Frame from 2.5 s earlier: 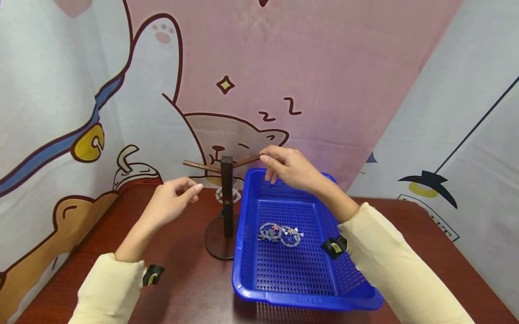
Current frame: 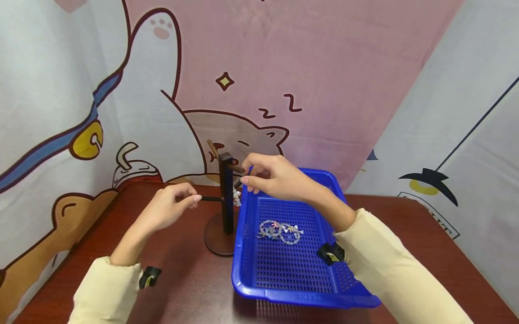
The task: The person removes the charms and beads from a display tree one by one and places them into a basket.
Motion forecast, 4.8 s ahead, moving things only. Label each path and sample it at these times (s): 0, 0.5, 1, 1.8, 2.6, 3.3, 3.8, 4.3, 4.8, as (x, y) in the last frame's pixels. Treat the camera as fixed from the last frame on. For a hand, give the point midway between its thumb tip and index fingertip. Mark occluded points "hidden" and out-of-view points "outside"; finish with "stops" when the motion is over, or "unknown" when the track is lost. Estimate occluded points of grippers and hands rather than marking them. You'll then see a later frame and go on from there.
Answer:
left hand: (203, 201) (202, 193) (204, 187) stops
right hand: (248, 180) (233, 186) (226, 186) (242, 196) (243, 218) (238, 216) (242, 219) (246, 211) (258, 200)

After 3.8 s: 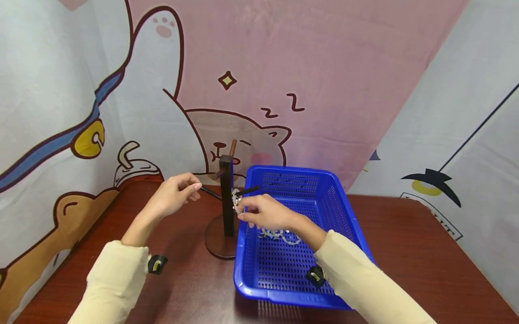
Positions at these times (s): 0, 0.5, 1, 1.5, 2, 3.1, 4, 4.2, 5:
pale beaded charm bracelet: (236, 201) (239, 200) (248, 196) (263, 190) (276, 200) (281, 214) (277, 229) (274, 236) (265, 265)
right hand: (244, 219) (249, 211) (261, 200) (277, 192) (290, 198) (292, 211) (290, 225) (289, 227) (286, 223)

